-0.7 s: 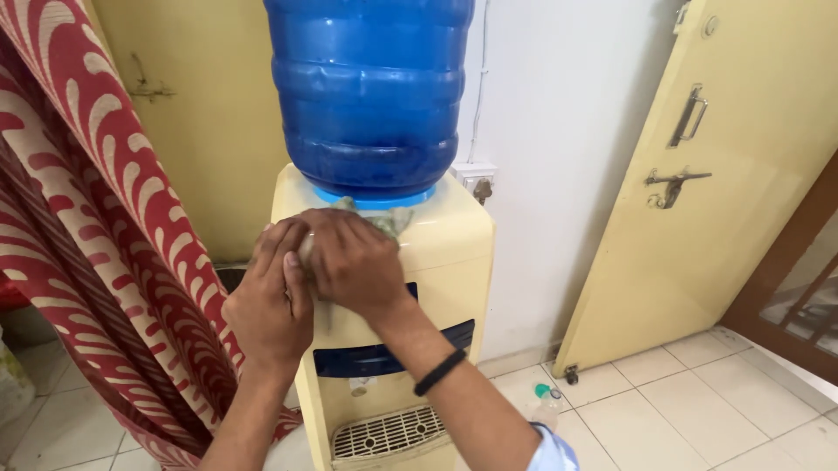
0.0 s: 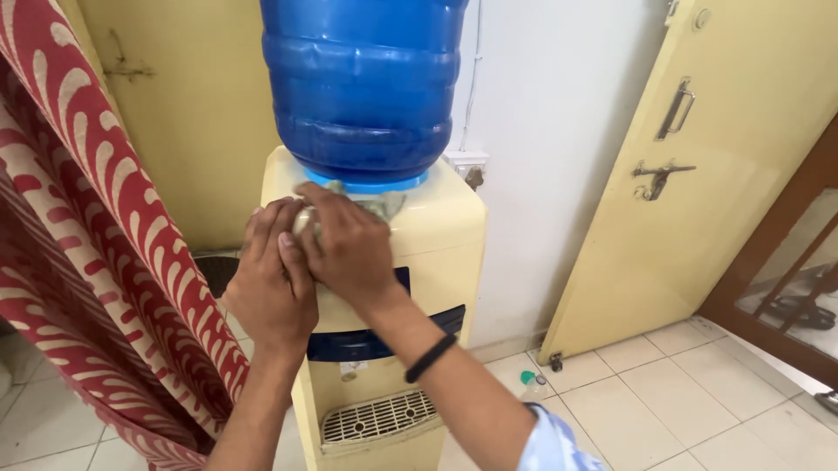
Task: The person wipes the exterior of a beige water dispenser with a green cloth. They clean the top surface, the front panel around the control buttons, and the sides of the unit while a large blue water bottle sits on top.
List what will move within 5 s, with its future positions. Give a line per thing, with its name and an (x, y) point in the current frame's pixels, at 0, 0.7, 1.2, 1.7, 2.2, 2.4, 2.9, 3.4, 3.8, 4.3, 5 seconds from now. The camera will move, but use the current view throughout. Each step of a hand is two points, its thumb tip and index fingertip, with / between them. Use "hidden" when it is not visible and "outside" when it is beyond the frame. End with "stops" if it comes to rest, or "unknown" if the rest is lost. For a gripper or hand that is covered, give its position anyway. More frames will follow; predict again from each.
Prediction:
green checked cloth: (356, 212) (435, 224) (385, 216) (439, 220) (445, 219) (448, 213) (413, 217) (407, 212) (397, 228) (353, 211) (372, 216)
right hand: (313, 221)/(305, 191) (419, 213)/(416, 187) (348, 219)/(336, 181) (408, 214)/(404, 192) (417, 222)/(406, 204) (432, 207)/(421, 192) (387, 223)/(371, 202) (344, 219)/(356, 176) (379, 243)/(375, 211) (328, 207)/(331, 198) (345, 237)/(342, 202)

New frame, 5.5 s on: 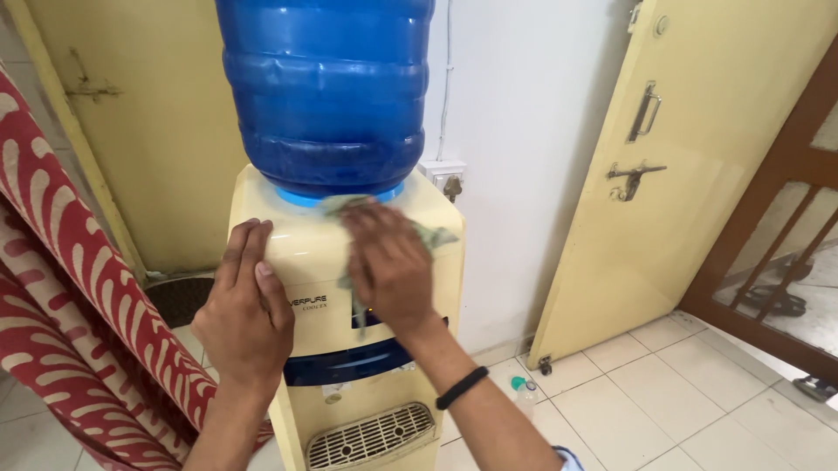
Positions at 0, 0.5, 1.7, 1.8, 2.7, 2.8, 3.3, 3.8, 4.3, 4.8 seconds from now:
green checked cloth: (380, 233) (390, 241) (358, 244) (402, 240) (415, 235) (410, 232) (377, 242) (325, 244) (412, 228) (419, 237)
right hand: (354, 242)/(345, 210) (376, 270)/(372, 231) (335, 272)/(327, 232) (384, 259)/(380, 220) (396, 252)/(390, 215) (393, 243)/(389, 210) (358, 260)/(349, 228) (290, 263)/(287, 226) (396, 229)/(390, 207) (397, 248)/(390, 216)

